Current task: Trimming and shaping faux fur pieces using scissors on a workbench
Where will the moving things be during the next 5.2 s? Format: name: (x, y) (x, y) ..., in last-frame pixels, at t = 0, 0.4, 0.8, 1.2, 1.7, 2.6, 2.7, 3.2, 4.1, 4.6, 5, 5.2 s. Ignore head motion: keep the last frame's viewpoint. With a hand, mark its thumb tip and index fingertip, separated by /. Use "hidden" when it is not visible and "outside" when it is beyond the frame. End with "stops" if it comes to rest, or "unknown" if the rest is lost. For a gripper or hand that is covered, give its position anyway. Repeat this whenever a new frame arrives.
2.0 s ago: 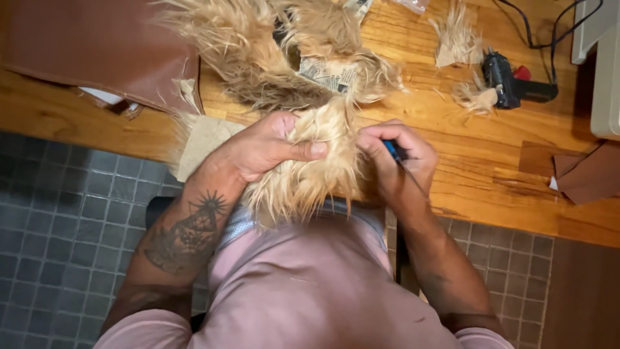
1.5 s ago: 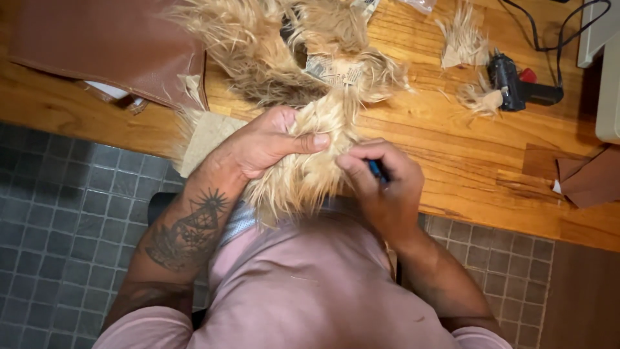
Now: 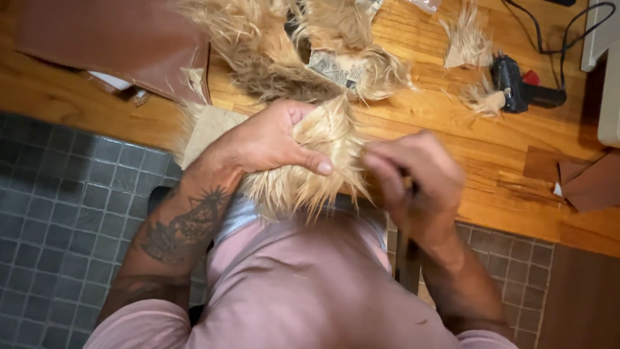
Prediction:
blue-handled scissors: (407, 189) (392, 139) (384, 184) (401, 132) (389, 145) (388, 156) (388, 154) (385, 171) (397, 141) (372, 157) (401, 122) (384, 132)
large faux fur sheet: (286, 170) (292, 173) (290, 178) (293, 181) (290, 180) (287, 182) (289, 180) (293, 179) (289, 180) stops
left hand: (330, 177)/(335, 140) (328, 191)/(337, 151) (329, 192)/(340, 162) (325, 204)/(334, 165) (321, 202)/(331, 165) (328, 156)/(335, 145) (327, 142)/(321, 152) (321, 131)/(315, 155) (329, 156)/(333, 138) (330, 119)/(336, 155) (325, 149)/(334, 137) (320, 128)/(319, 153)
right hand: (364, 156)/(368, 151) (355, 128)/(357, 131) (338, 171)/(341, 134) (367, 112)/(371, 114) (353, 125)/(356, 126) (345, 139)/(351, 139) (352, 134)/(358, 140) (335, 149)/(345, 137) (350, 115)/(355, 118) (325, 134)/(336, 128) (367, 99)/(373, 103) (336, 130)/(347, 112)

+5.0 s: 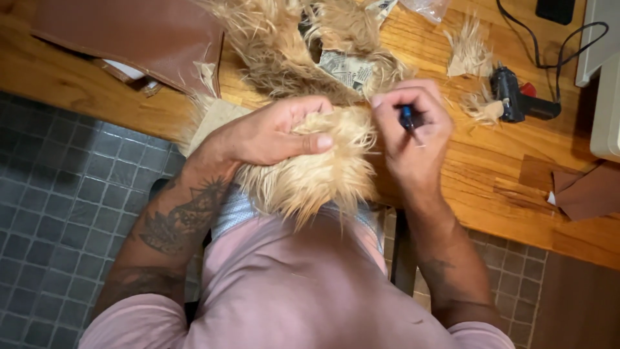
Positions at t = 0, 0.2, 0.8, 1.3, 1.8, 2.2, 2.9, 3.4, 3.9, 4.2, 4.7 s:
blue-handled scissors: (408, 120) (392, 128) (396, 136) (386, 154) (369, 179) (393, 149) (386, 162) (382, 179) (386, 165) (373, 172) (417, 142)
left hand: (335, 142)/(342, 132) (331, 122)/(327, 148) (340, 153)/(326, 139) (333, 148)/(331, 129) (329, 146)/(332, 120) (326, 164)/(329, 121) (322, 154)/(321, 109) (327, 153)/(325, 110) (327, 177)/(329, 123) (330, 161)/(330, 108) (327, 160)/(330, 102)
right hand: (376, 97)/(381, 101) (347, 124)/(357, 107) (350, 112)/(355, 116) (344, 129)/(357, 129) (330, 151)/(325, 140) (369, 123)/(369, 126) (355, 138)/(358, 137) (337, 157)/(339, 152) (351, 141)/(351, 141) (321, 190)/(354, 148) (398, 109)/(400, 120)

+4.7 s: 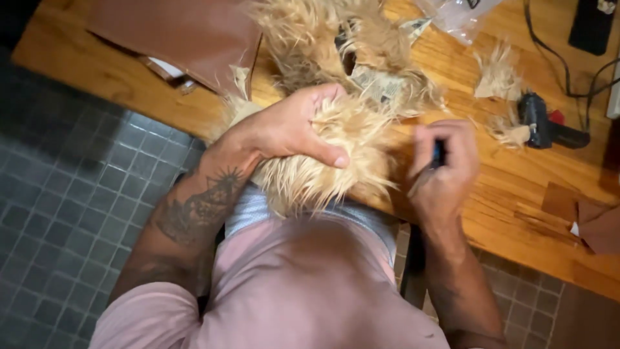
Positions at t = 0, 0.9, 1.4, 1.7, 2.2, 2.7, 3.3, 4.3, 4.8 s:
blue-handled scissors: (437, 157) (418, 196) (372, 254) (367, 247) (377, 230) (367, 224) (362, 219) (357, 210) (358, 213)
left hand: (347, 169)/(353, 113) (327, 157)/(342, 92) (335, 149)/(359, 82) (335, 151)/(362, 82) (342, 168)/(380, 99) (337, 168)/(373, 104) (340, 167)/(377, 104) (343, 167)/(384, 113) (343, 166)/(376, 131)
right hand: (421, 125)/(421, 135) (395, 227)/(379, 195) (380, 291)/(361, 244) (383, 269)/(353, 246) (382, 271)/(355, 236) (366, 259)/(350, 216) (363, 251)/(350, 218) (355, 244)/(346, 210) (358, 249)/(363, 205)

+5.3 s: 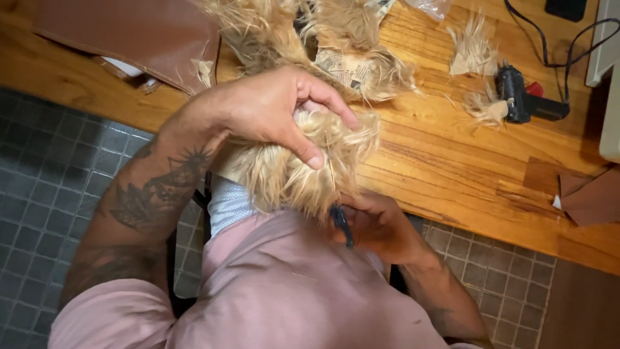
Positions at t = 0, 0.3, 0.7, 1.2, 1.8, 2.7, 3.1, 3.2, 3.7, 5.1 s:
blue-handled scissors: (338, 208) (340, 218) (342, 221) (343, 199) (344, 185) (372, 167) (421, 162) (443, 148) (457, 149) (459, 152)
large faux fur sheet: (283, 171) (281, 171) (281, 175) (279, 177) (279, 181) (259, 179) (203, 106) (182, 80) outside outside
small cut faux fur piece: hidden hidden hidden (372, 159) (378, 168) (366, 136) (366, 136) (366, 136) (366, 136) (340, 147)
left hand: (321, 168)/(355, 129) (318, 166)/(352, 128) (321, 172)/(354, 133) (325, 181)/(359, 145) (329, 195)/(371, 158) (275, 185)/(341, 107) unknown
right hand: (333, 241)/(320, 200) (336, 231)/(320, 208) (334, 229)/(323, 213) (332, 225)/(331, 219) (337, 216)/(376, 220) (363, 190)/(360, 154) (417, 199)/(421, 158) (444, 179)/(454, 160) (451, 172)/(460, 181) (371, 130)/(374, 127)

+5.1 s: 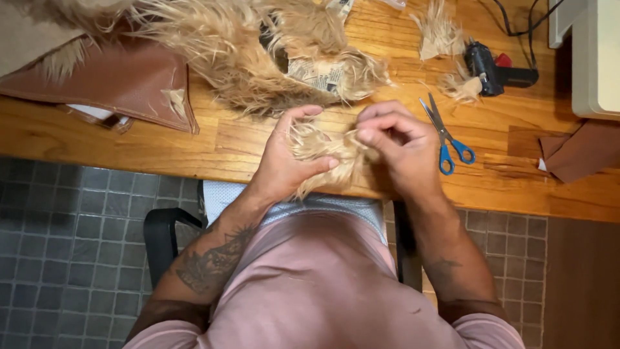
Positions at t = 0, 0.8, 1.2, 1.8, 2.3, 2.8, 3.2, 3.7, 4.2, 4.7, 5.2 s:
small cut faux fur piece: (329, 153) (329, 154) (324, 156) (323, 155) (306, 162) (309, 164) (317, 153) (314, 88) (319, 82) stops
left hand: (332, 161)/(309, 106) (342, 164)/(318, 104) (337, 161)/(316, 101) (333, 159)/(318, 104) (306, 167)/(290, 127) (302, 178)/(286, 121) (297, 152)/(294, 144) (285, 60)/(283, 62) (296, 67)/(296, 53) (320, 78)/(300, 50) (308, 66)/(298, 62)
right hand: (357, 133)/(360, 129) (356, 126)/(363, 117) (407, 94)/(411, 90) (479, 74)/(489, 51) (336, 159)/(343, 154) (337, 155)/(340, 153) (347, 140)/(352, 132) (344, 68)/(352, 71) (346, 66)/(354, 68) (352, 63)/(356, 67) (357, 65)/(355, 64)

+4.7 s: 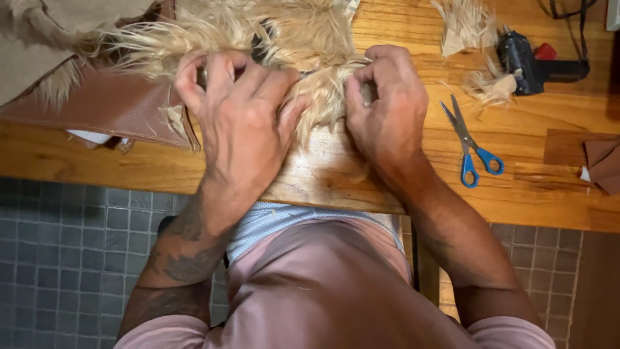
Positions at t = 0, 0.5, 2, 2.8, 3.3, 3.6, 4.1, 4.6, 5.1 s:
small cut faux fur piece: (322, 97) (321, 101) (320, 98) (316, 96) (314, 95) (318, 94) (315, 96) (306, 99) (317, 97)
left hand: (319, 98)/(294, 71) (304, 85)/(293, 82) (290, 76)/(282, 18) (290, 62)/(279, 63) (282, 92)/(275, 80) (299, 77)/(278, 56) (297, 74)/(284, 45) (278, 64)/(273, 44) (300, 79)/(288, 48)
right hand: (356, 76)/(361, 81) (362, 78)/(359, 78) (369, 86)/(356, 81) (358, 73)/(344, 74) (341, 83)/(340, 68) (348, 76)/(359, 61) (340, 78)/(351, 66) (324, 97)/(348, 66) (342, 84)/(357, 77)

